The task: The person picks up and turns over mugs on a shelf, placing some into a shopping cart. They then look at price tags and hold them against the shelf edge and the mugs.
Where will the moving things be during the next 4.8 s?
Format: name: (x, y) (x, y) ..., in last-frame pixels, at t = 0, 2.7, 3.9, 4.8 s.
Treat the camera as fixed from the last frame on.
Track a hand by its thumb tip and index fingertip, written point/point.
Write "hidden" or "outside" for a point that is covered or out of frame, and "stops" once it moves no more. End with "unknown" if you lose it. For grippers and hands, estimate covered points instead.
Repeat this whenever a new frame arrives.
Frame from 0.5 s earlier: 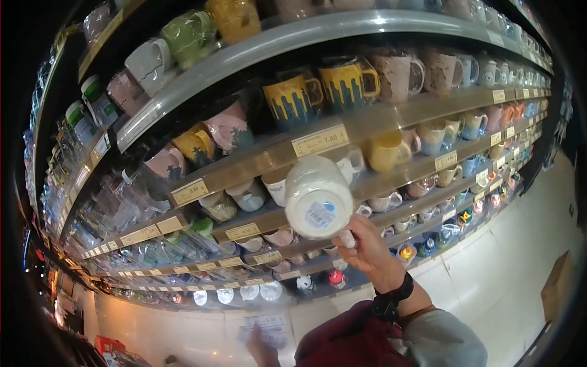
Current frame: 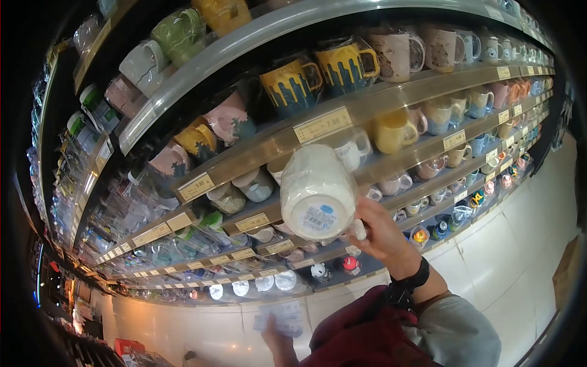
cream mug with dark logo: (318, 193) hidden outside outside
stack of price tags: (279, 319) hidden (255, 302) (257, 317)

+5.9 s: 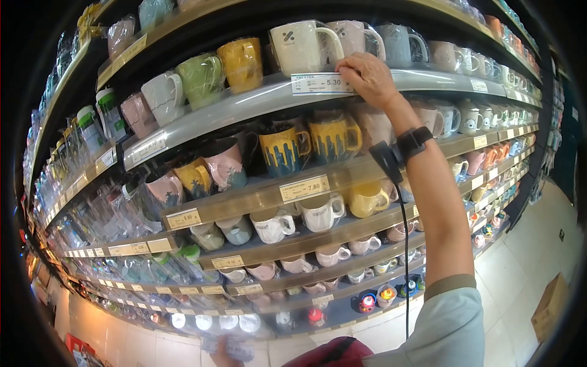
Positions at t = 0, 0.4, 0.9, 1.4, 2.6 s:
stack of price tags: (229, 349) (234, 345) (249, 347) (249, 354) (330, 318)
left hand: (223, 336)/(223, 332) (227, 334)/(228, 330) (243, 336)/(243, 331) (239, 343)/(244, 341) (310, 314)/(326, 301)
right hand: (345, 67)/(342, 66) (343, 71)/(340, 69) (338, 75)/(338, 72) (308, 262)/(305, 254) (351, 310)/(352, 306)

